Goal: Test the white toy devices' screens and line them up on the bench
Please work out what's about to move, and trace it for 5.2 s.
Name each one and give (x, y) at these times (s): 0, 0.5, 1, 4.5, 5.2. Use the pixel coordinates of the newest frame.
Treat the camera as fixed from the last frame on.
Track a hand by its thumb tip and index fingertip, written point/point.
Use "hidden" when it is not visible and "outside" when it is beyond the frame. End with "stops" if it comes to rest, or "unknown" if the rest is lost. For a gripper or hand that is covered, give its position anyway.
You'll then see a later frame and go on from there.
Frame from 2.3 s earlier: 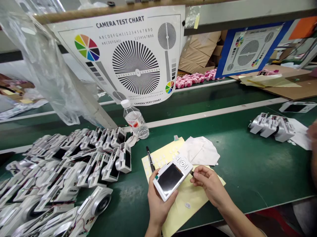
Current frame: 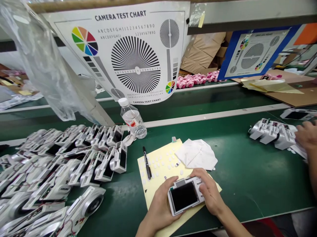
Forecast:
white toy camera: (187, 196) (188, 192) (187, 191) (187, 185) (187, 185)
left hand: (182, 208)/(177, 178) (184, 208)/(176, 176) (184, 212)/(177, 179) (172, 226)/(176, 210) (123, 162)/(117, 155)
right hand: (200, 184)/(189, 178) (200, 184)/(191, 178) (197, 182)/(190, 178) (189, 231)/(177, 212) (204, 189)/(205, 175)

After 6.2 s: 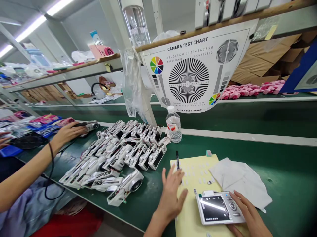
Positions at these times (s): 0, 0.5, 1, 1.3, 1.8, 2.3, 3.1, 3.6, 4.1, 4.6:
white toy camera: (219, 208) (219, 210) (216, 215) (214, 216) (218, 218) stops
left hand: (186, 189)/(185, 172) (206, 227)/(203, 191) outside/(200, 193) (209, 236)/(201, 196) outside/(205, 198) stops
right hand: (232, 216)/(230, 194) (226, 217)/(227, 194) (224, 227)/(227, 197) outside/(225, 199) (234, 226)/(229, 205) (234, 225)/(229, 205) (233, 224)/(228, 204) (232, 223)/(228, 204) (233, 222)/(228, 204) (233, 218)/(229, 205)

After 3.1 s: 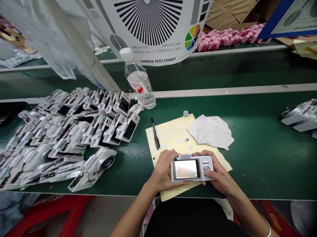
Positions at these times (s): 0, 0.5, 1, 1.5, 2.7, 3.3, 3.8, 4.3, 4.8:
right hand: (204, 169)/(201, 155) (203, 168)/(200, 154) (205, 167)/(201, 155) (204, 164)/(202, 155) stops

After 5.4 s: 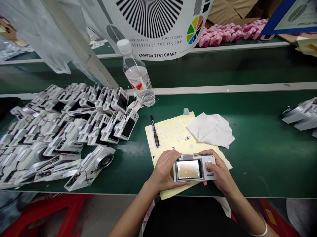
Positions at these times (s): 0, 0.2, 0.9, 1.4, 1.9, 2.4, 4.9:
white toy camera: (194, 169) (194, 169) (194, 167) (194, 168) (194, 168) (194, 168) (223, 223)
left hand: (191, 183)/(184, 156) (190, 182)/(183, 156) (190, 182)/(183, 156) (189, 181)/(183, 155) (190, 181)/(183, 155) (190, 181)/(183, 156) (211, 210)/(200, 173)

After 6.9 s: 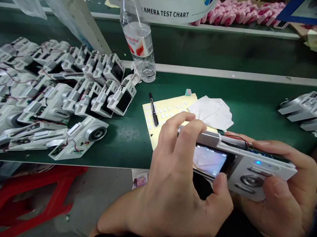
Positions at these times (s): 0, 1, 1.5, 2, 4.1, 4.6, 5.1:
white toy camera: (233, 165) (233, 170) (227, 160) (223, 164) (231, 160) (220, 159) (221, 149)
left hand: (215, 171)/(224, 128) (215, 169)/(210, 130) (225, 178)/(225, 123) unknown
right hand: (270, 176)/(270, 149) (277, 194)/(273, 158) (263, 159)/(252, 135) (256, 143)/(232, 130) (268, 164)/(262, 142) (250, 132)/(229, 123) unknown

